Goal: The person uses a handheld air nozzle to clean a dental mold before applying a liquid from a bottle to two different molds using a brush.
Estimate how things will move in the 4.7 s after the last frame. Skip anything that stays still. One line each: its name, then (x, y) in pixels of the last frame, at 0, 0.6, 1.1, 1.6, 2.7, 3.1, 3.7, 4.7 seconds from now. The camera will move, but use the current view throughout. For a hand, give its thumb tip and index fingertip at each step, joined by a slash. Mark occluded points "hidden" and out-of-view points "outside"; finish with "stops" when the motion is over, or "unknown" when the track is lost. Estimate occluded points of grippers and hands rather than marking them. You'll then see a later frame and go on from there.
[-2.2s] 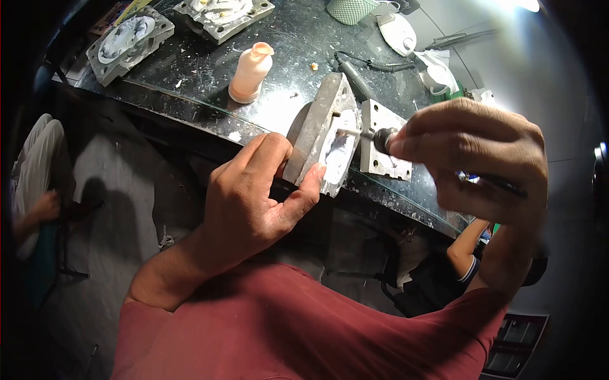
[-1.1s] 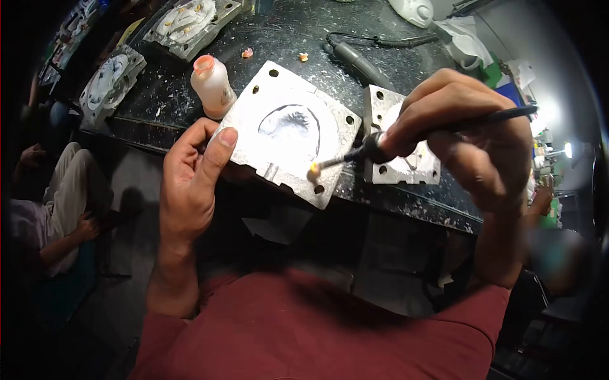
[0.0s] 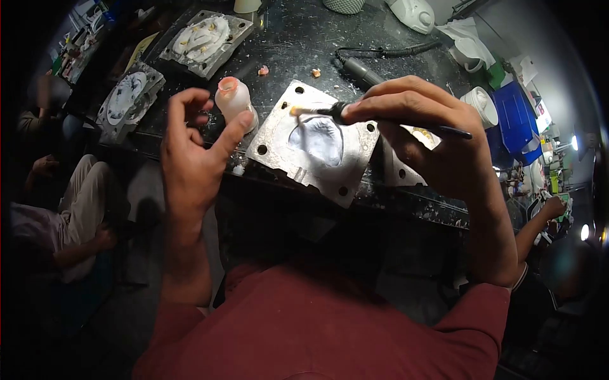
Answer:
metal flask half with yellow teeth: (407, 157) (407, 157) (407, 157) (407, 157) (407, 157) (414, 146) (442, 170) (443, 171)
black-handled brush with bottle cap: (344, 113) (497, 143) (475, 122) (485, 154) (499, 130) (499, 178) (504, 188) (501, 206)
small plastic bottle with orange neck: (234, 103) (298, 66) (416, 102) (231, 74) (259, 65) stops
left hand: (247, 115)/(215, 104) (317, 87)/(335, 25) (403, 115)/(444, 82) (244, 73)/(221, 50) (341, 104)/(325, 78) (418, 100)/(378, 105) (477, 144)/(456, 129) (483, 146)/(465, 132)
right hand: (392, 120)/(367, 111) (549, 197)/(521, 139) (521, 140)/(491, 116) (516, 157)/(497, 146) (522, 156)/(509, 133) (517, 189)/(511, 171) (523, 197)/(516, 181) (514, 218)/(511, 201)

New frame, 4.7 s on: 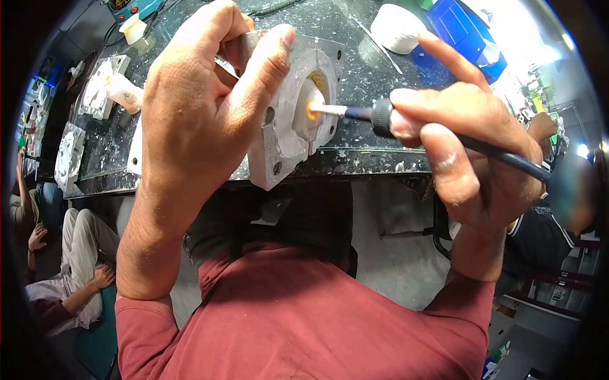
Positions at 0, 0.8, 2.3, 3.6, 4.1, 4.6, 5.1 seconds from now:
metal flask half with yellow teeth: (300, 106) (314, 104) (281, 134) (262, 126) (262, 125) (270, 120) (323, 91)
black-handled brush with bottle cap: (384, 118) (427, 144) (432, 103) (383, 139) (389, 137) (402, 104) (105, 25)
left hand: (303, 43)/(273, 42) (274, 66)/(255, 63) (190, 118)/(276, 86) (176, 145)/(234, 69) (177, 140)/(242, 79) (178, 121)/(246, 76) (262, 64)/(282, 44)
right hand: (431, 132)/(404, 102) (467, 146)/(449, 116) (472, 104)/(443, 89) (431, 155)/(409, 118) (426, 176)/(401, 138) (440, 126)/(416, 91) unknown

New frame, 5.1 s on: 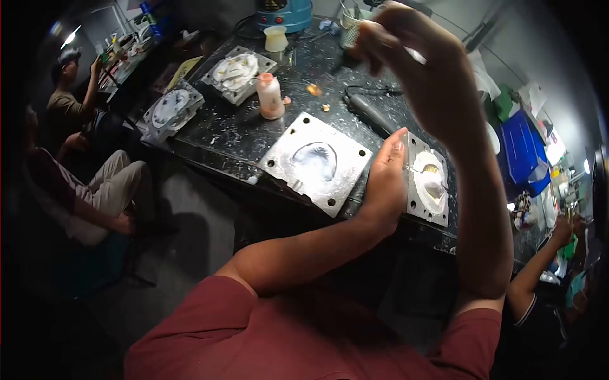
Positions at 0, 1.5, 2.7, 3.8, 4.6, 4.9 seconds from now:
metal flask half with gray palate cast: (315, 162) (274, 180) (302, 239) (303, 239) (305, 237) (308, 240)
metal air blow gun: hidden (463, 283) (334, 282) (332, 269) (325, 259) (312, 272)
left hand: (400, 145)/(412, 133) (239, 136)/(255, 133) (284, 217)/(285, 224) (287, 217)/(288, 223) (289, 217)/(289, 220) (289, 218)/(292, 226)
right hand: (373, 29)/(362, 41) (460, 290)/(459, 279) (327, 286)/(333, 276) (324, 271)/(333, 266) (316, 262)/(326, 262) (306, 274)/(315, 274)

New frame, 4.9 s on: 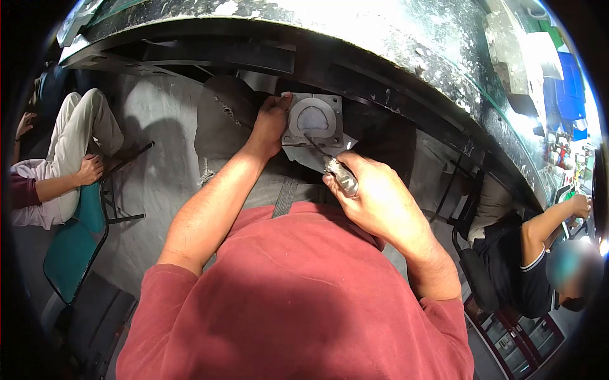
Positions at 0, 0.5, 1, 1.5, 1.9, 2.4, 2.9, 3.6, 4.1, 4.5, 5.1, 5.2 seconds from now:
metal flask half with gray palate cast: (313, 120) (309, 116) (308, 114) (307, 113) (309, 112) stops
metal air blow gun: (340, 174) (322, 150) (327, 136) (343, 125) (348, 127) (385, 140) (369, 148) (368, 145) (363, 131) (362, 123) (349, 128) (344, 132)
left hand: (287, 92)/(291, 103) (284, 92)/(292, 100) (282, 90)/(287, 99) (281, 90)/(285, 99) (281, 90)/(289, 96) (284, 84)/(287, 93) (282, 81)/(286, 89) (284, 81)/(287, 90) (286, 81)/(290, 89) (292, 83)/(292, 88) stops
right hand: (332, 178)/(343, 175) (313, 156)/(325, 151) (313, 138)/(324, 132) (329, 133)/(333, 125) (334, 130)/(340, 121) (365, 149)/(369, 138) (353, 155)/(364, 152) (353, 149)/(365, 148) (346, 137)/(357, 134) (348, 133)/(352, 123) (334, 137)/(340, 130) (330, 138)/(336, 133)

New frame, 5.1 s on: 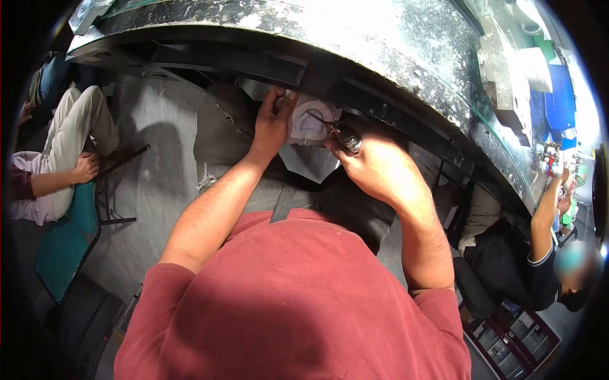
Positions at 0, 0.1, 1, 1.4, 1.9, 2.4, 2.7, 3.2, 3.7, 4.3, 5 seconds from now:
metal flask half with gray palate cast: (311, 121) (311, 121) (311, 121) (310, 120) (310, 119) (310, 118) (308, 118) (283, 132) (274, 163) (291, 164) (297, 161)
metal air blow gun: (346, 139) (342, 143) (338, 149) (349, 139) (353, 136) (365, 140) (369, 149) (405, 186) (459, 270) (455, 260) (456, 259)
left hand: (294, 95)/(291, 97) (293, 96)/(290, 98) (289, 92)/(289, 99) (286, 91)/(289, 97) (286, 90)/(289, 97) (285, 91)/(288, 96) (284, 90)/(286, 97) (250, 105)/(254, 112) (203, 142)/(207, 125) (240, 130)/(233, 122) unknown
right hand: (333, 147)/(337, 141) (329, 148)/(334, 143) (321, 158)/(330, 152) (334, 143)/(342, 145) (333, 144)/(339, 139) (350, 148)/(355, 143) (359, 154)/(363, 147) (383, 198)/(388, 182) (428, 293)/(438, 252) (418, 282)/(421, 241) (427, 282)/(431, 238)

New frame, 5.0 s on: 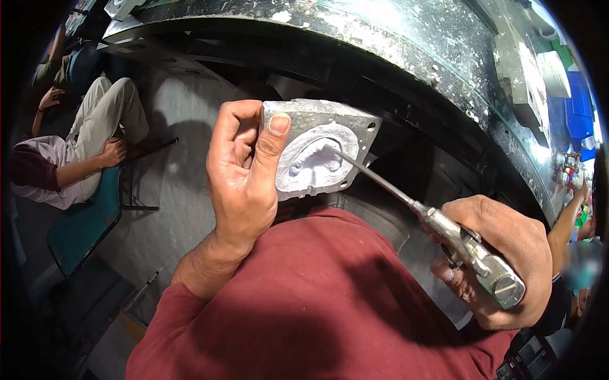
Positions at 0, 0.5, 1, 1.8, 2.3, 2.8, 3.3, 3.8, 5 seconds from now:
metal flask half with gray palate cast: (319, 149) (323, 148) (320, 147) (321, 144) (318, 141) (317, 142) (316, 143) (314, 141) (308, 139)
metal air blow gun: (468, 252) (457, 258) (450, 257) (428, 268) (416, 256) (420, 250) (436, 239) (446, 224) (429, 235)
right hand: (438, 274)/(444, 228) (440, 274)/(433, 231) (428, 276)/(428, 233) (416, 287)/(406, 237) (405, 272)/(397, 225) (400, 263)/(399, 221) (409, 253)/(410, 208) (416, 241)/(418, 195) (412, 249)/(412, 211)

